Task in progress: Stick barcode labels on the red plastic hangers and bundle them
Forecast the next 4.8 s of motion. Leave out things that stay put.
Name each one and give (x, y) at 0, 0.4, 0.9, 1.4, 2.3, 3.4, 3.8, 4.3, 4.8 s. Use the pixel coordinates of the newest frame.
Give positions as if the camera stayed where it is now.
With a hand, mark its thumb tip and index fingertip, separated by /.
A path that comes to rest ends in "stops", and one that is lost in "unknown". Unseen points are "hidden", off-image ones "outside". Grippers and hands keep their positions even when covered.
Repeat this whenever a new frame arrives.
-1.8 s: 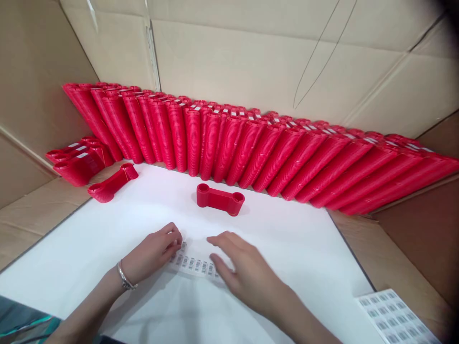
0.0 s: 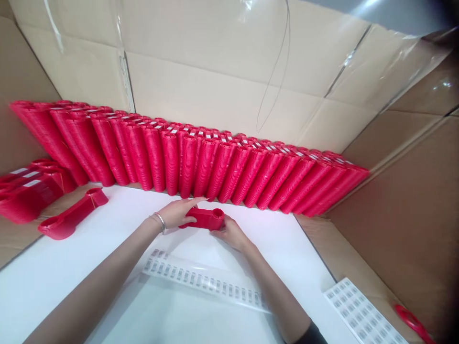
bunch of red plastic hangers: (205, 212) (205, 212) (205, 212) (206, 205) (203, 211) (213, 238) (206, 251) (205, 254) (204, 255)
small barcode sticker: hidden hidden hidden (210, 198) (203, 190) (200, 203) (197, 251) (204, 258) (203, 259)
left hand: (195, 220)/(205, 200) (195, 216)/(203, 199) (192, 217)/(201, 200) (205, 204)/(208, 199) (189, 210)/(201, 191) (198, 209)/(199, 203) (193, 246)/(192, 254) (203, 254)/(201, 261) (202, 255)/(200, 264)
right hand: (212, 233)/(209, 220) (217, 230)/(216, 229) (220, 226)/(217, 229) (212, 214)/(212, 197) (220, 218)/(213, 208) (224, 259)/(214, 253) (222, 272)/(212, 269) (222, 273)/(215, 274) (220, 276)/(214, 276)

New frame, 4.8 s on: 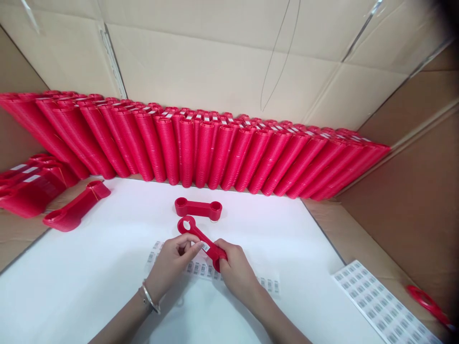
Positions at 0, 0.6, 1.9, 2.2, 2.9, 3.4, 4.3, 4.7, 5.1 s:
bunch of red plastic hangers: (205, 243) (199, 248) (192, 257) (191, 257) (194, 254) (195, 256) (188, 263) (193, 256) (190, 260)
left hand: (203, 243)/(201, 251) (200, 246)/(190, 221) (170, 247)/(175, 248) (169, 255)/(172, 254) (190, 246)/(187, 258) (192, 245)/(190, 257) (175, 238)/(174, 231) (170, 242)/(169, 246) (165, 249)/(165, 260)
right hand: (223, 262)/(216, 263) (219, 271)/(210, 270) (212, 271)/(197, 261) (211, 269)/(197, 260) (212, 265)/(197, 257) (212, 267)/(198, 261) (208, 273)/(192, 266) (211, 267)/(197, 258) (209, 270)/(193, 262)

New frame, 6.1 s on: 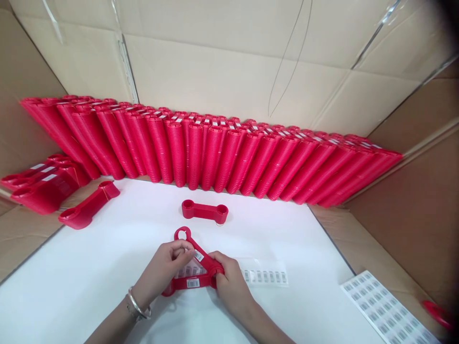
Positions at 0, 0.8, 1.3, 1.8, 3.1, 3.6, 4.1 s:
left hand: (197, 248)/(195, 258) (196, 257)/(194, 257) (190, 246)/(182, 228) (169, 242)/(179, 236) (191, 252)/(188, 263) (195, 252)/(195, 263) (196, 252)/(195, 263)

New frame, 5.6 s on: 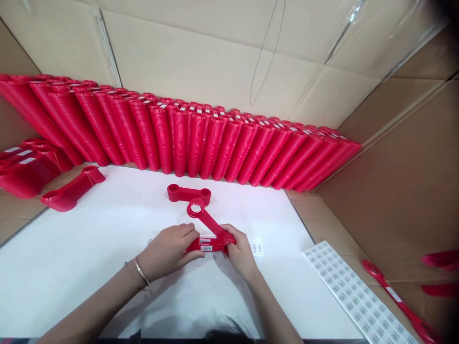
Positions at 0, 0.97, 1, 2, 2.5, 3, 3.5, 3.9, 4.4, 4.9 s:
bunch of red plastic hangers: (212, 233) (226, 259) (235, 257) (210, 239) (199, 242) (196, 246) (205, 238) (210, 236) (204, 243) (198, 249)
strip of barcode labels: (208, 246) (205, 247) (206, 247) (143, 240) (138, 234) (134, 237) (143, 238) (146, 232) (143, 237) (138, 242)
left hand: (202, 251)/(196, 245) (209, 243)/(211, 241) (214, 246)/(216, 239) (194, 233)/(192, 227) (190, 228)/(190, 226) (180, 225)/(182, 230) (181, 231)/(181, 223) (176, 223)/(174, 222) (182, 220)/(182, 224) (182, 225)/(178, 231)
right hand: (228, 247)/(213, 235) (248, 274)/(237, 260) (255, 274)/(244, 258) (219, 241)/(202, 223) (201, 239)/(187, 230) (204, 244)/(184, 229) (208, 234)/(196, 224) (211, 231)/(199, 219) (209, 239)/(193, 229) (208, 245)/(185, 230)

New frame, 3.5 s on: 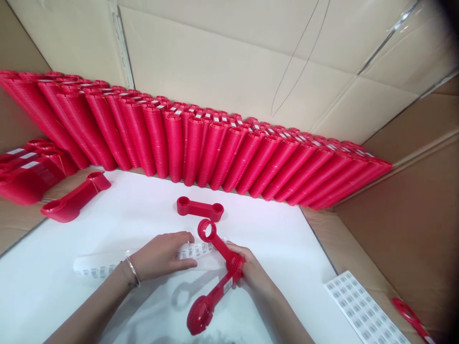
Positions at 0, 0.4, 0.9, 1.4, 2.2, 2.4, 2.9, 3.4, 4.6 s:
bunch of red plastic hangers: (222, 270) (228, 268) (221, 277) (215, 285) (231, 277) (240, 272) (247, 271) (253, 272) (273, 266)
strip of barcode labels: (151, 260) (153, 252) (149, 258) (144, 265) (164, 252) (178, 242) (185, 242) (193, 242) (208, 242)
left hand: (196, 262)/(195, 248) (190, 249)/(186, 245) (196, 246)/(196, 249) (197, 253)/(192, 258) (190, 246)/(181, 254) (184, 243)/(180, 244) (180, 242)/(176, 243) (176, 239)/(171, 244) (166, 234)/(160, 238)
right hand: (227, 265)/(211, 250) (230, 262)/(215, 244) (226, 271)/(208, 257) (226, 279)/(201, 260) (236, 270)/(217, 252) (241, 265)/(228, 247) (249, 264)/(236, 245) (257, 264)/(243, 246) (276, 264)/(259, 244)

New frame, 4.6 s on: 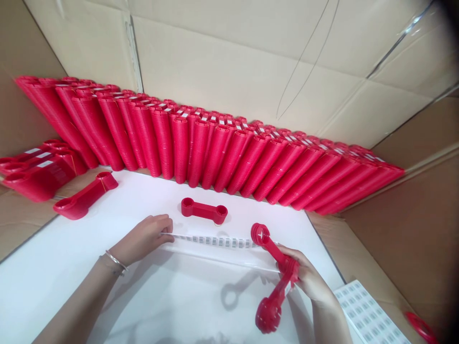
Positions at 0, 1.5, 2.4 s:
bunch of red plastic hangers: (280, 271) (258, 272) (230, 280)
strip of barcode labels: (214, 244) (193, 243) hidden
left hand: (172, 235)/(166, 238) (186, 247)/(195, 236) unknown
right hand: (283, 269)/(265, 248) (256, 267)/(238, 251) (250, 279)/(226, 264)

